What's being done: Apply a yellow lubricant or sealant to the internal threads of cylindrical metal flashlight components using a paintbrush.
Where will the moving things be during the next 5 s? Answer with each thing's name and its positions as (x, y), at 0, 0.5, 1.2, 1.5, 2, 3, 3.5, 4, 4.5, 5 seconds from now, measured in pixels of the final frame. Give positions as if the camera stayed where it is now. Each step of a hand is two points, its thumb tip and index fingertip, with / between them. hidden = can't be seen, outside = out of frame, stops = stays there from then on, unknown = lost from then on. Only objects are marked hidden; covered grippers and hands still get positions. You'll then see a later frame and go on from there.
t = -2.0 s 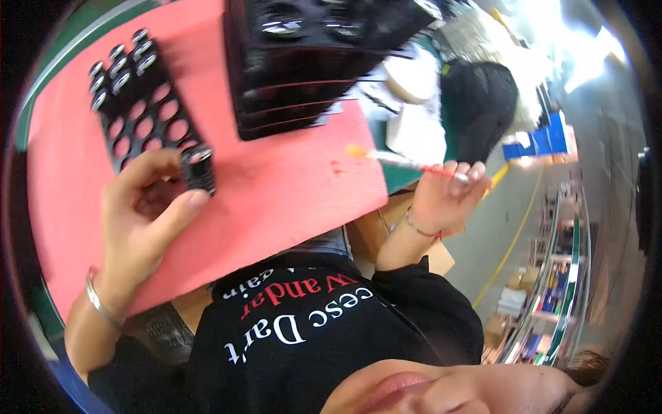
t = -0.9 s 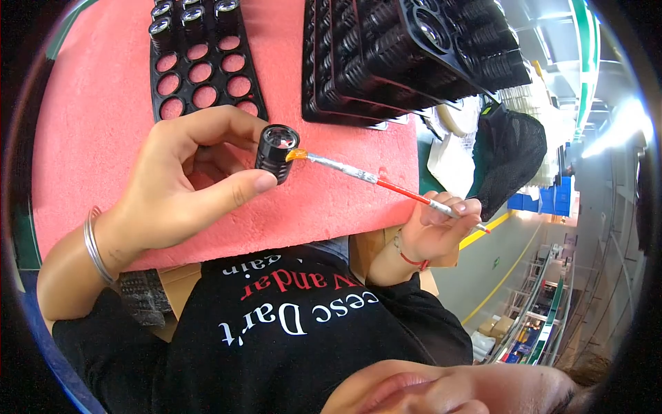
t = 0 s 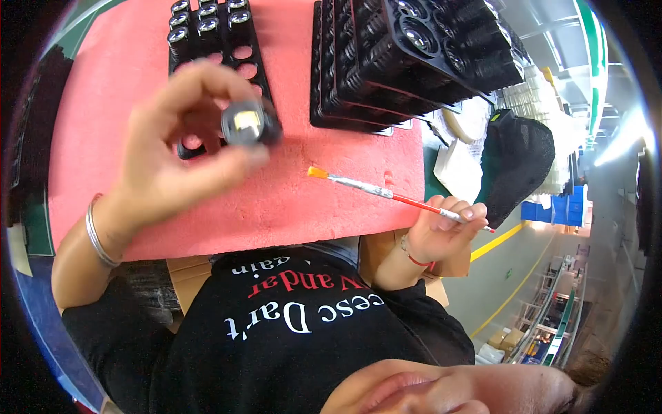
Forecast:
red-handled paintbrush: (395, 197) (383, 197) (388, 206) (399, 223) (508, 177) (417, 199) (402, 187) (405, 182) (407, 212) (400, 216)
black cylindrical flashlight head: (250, 124) (238, 37) (245, 41) stops
black cylindrical flashlight head: hidden hidden hidden hidden hidden (306, 145) (306, 150) (303, 150) (208, 36) (207, 47)
left hand: (252, 156)/(250, 105) (235, 52)/(222, 34) outside outside outside (308, 172)/(292, 149) (303, 178)/(292, 154) (296, 175)/(302, 149) (199, 58)/(196, 27) (206, 63)/(191, 55)
right hand: (487, 224)/(466, 218) (480, 228)/(457, 218) (475, 227)/(454, 219) (480, 226)/(459, 223) (531, 209)/(521, 198) (504, 240)/(484, 227) (491, 227)/(469, 215) (491, 225)/(472, 214) (492, 229)/(470, 224) (488, 229)/(467, 225)

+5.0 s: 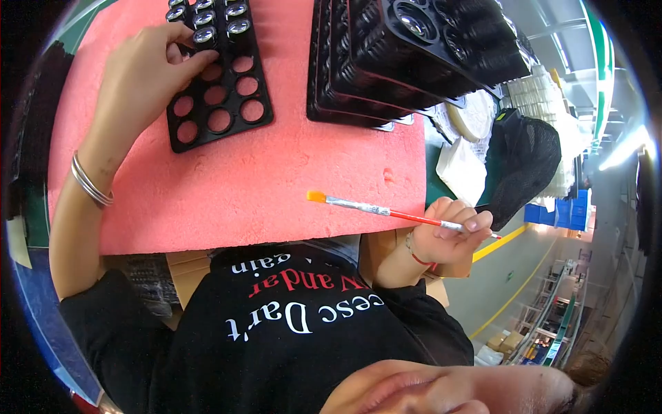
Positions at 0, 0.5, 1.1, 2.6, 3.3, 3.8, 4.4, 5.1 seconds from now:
red-handled paintbrush: (401, 215) (395, 214) (460, 205) (406, 196) (411, 190) (425, 202) (418, 204) (411, 207)
black cylindrical flashlight head: hidden hidden (514, 62) (313, 154) (317, 158) (278, 97) (177, 48) hidden
left hand: (204, 56)/(189, 48) (208, 9)/(185, 7) (510, 86)/(493, 27) (312, 180)/(293, 161) (308, 178)/(309, 153) (257, 129)/(262, 83) (171, 59)/(161, 50) outside
right hand: (492, 231)/(470, 226) (491, 230)/(468, 222) (512, 252)/(499, 244) (496, 231)/(475, 221) (494, 230)/(474, 219) (500, 220)/(480, 219) (498, 224)/(478, 221) (492, 220)/(473, 219)

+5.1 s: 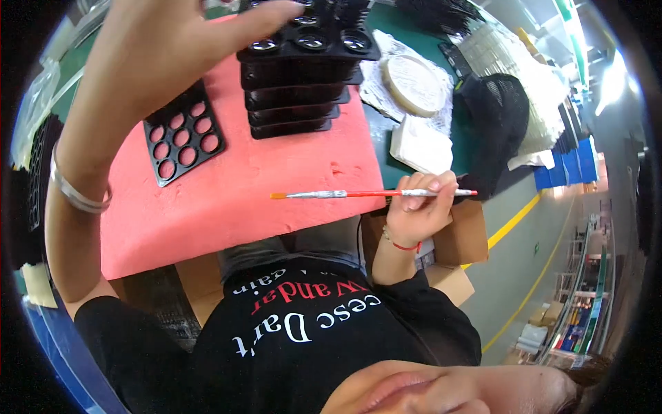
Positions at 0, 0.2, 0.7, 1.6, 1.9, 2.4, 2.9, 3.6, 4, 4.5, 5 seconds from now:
red-handled paintbrush: (368, 194) (395, 194) (482, 143) (442, 163) (368, 182) (369, 174) (382, 184) (382, 197) (377, 194) (382, 198) (465, 142)
black cylindrical flashlight head: hidden hidden (307, 39) (255, 168) (252, 169) (254, 171) (252, 181) (188, 102) (186, 99) (192, 103) (192, 103)
left hand: (279, 0)/outside (364, 2)/outside (289, 65)/(326, 17) (255, 188)/(245, 171) (253, 190)/(243, 172) (251, 191)/(246, 171) (245, 206)/(248, 168) (186, 114)/(177, 108) (188, 111)/(175, 108) outside outside
right hand: (458, 184)/(436, 189) (481, 183)/(459, 186) (517, 172)/(505, 164) (505, 186)/(486, 186) (470, 191)/(441, 187) (466, 188)/(438, 183) (470, 184)/(446, 183) (472, 188)/(448, 189) (468, 186)/(445, 186) (467, 182)/(444, 189) (510, 178)/(496, 170)

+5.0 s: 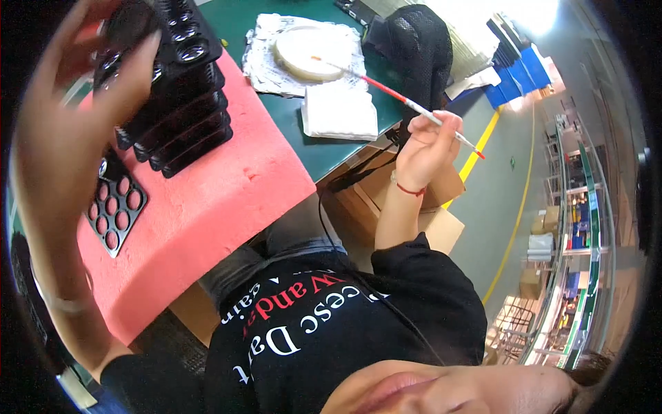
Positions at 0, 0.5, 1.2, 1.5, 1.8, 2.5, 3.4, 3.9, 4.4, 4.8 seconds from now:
red-handled paintbrush: (398, 97) (413, 98) (314, 161) (300, 162) (301, 159) (321, 156) (326, 169) (316, 176) (339, 166) (422, 93)
black cylindrical flashlight head: (129, 27) (191, 202) (195, 185) (195, 188) (197, 186) (204, 199) (105, 171) (104, 160) stops
left hand: (124, 50)/(130, 9) (194, 216)/(194, 187) (194, 203)/(186, 194) (193, 206)/(186, 196) (191, 204)/(190, 186) (195, 221)/(196, 191) (109, 179)/(102, 178) (78, 136)/(72, 136) outside (171, 216)/(169, 160)
right hand: (459, 120)/(441, 116) (443, 105)/(429, 104) (414, 143)/(385, 147) (404, 145)/(375, 148) (402, 146)/(374, 147) (412, 137)/(386, 144) (412, 138)/(387, 147) (405, 141)/(382, 153) (420, 137)/(398, 147) (463, 110)/(445, 106)

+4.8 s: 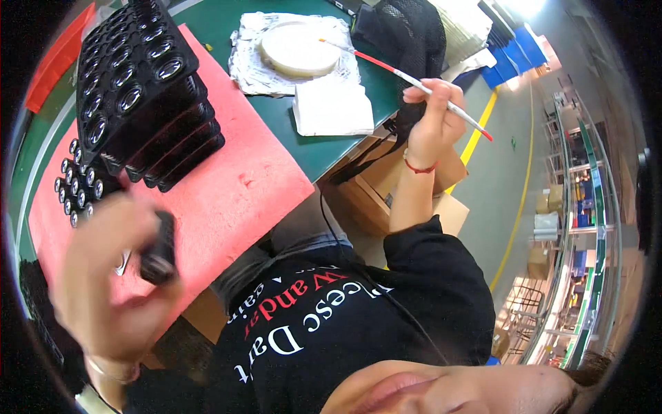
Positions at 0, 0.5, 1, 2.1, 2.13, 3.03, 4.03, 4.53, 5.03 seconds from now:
red-handled paintbrush: (401, 75) (389, 76) (337, 137) (269, 171) (269, 171) (296, 185) (289, 195) (379, 129) (388, 79)
black cylindrical flashlight head: (157, 248) (178, 246) (169, 223) (172, 224) (172, 224) (84, 244) stops
black cylindrical flashlight head: hidden hidden hidden hidden hidden hidden hidden (56, 63) (179, 256)
left hand: (155, 258)/(135, 211) (173, 257)/(171, 231) (174, 243)/(165, 226) (172, 249)/(166, 225) (171, 250)/(166, 225) (90, 252)/(77, 241) (127, 11)/(89, 29) (101, 36)/(89, 15) (175, 266)/(169, 247)
right hand: (449, 88)/(429, 84) (433, 77)/(414, 79) (428, 118)/(400, 127) (368, 139)/(333, 149) (369, 139)/(333, 149) (386, 133)/(356, 148) (376, 141)/(351, 158) (457, 148)/(430, 144) (414, 81)/(401, 81)

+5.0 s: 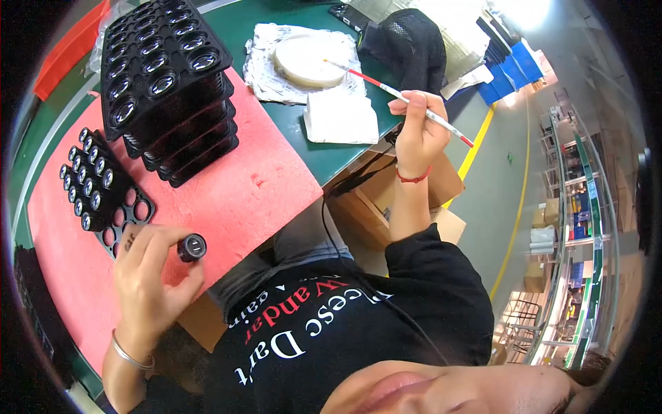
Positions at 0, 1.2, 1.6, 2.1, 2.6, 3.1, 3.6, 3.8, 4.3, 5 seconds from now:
red-handled paintbrush: (395, 93) (287, 178) (293, 171) (312, 168) (316, 176) (308, 182) (289, 197) (300, 190) (292, 193) (278, 185)
black cylindrical flashlight head: (191, 248) (175, 225) (177, 226) (180, 237) (122, 204) (118, 197) (105, 225) stops
left hand: (185, 260)/(182, 239) (184, 243)/(173, 232) (182, 244)/(177, 222) (182, 260)/(166, 228) (128, 219)/(112, 201) (128, 204)/(113, 202) outside/(120, 6) outside/(140, 3) (98, 20)/(89, 17) (190, 249)/(188, 243)
right hand: (419, 96)/(407, 95) (392, 147)/(359, 155) (392, 143)/(361, 150) (397, 133)/(370, 148) (399, 136)/(373, 150) (398, 138)/(372, 151) (389, 141)/(365, 158) (387, 141)/(363, 158) (383, 138)/(359, 153) (365, 166)/(349, 160)

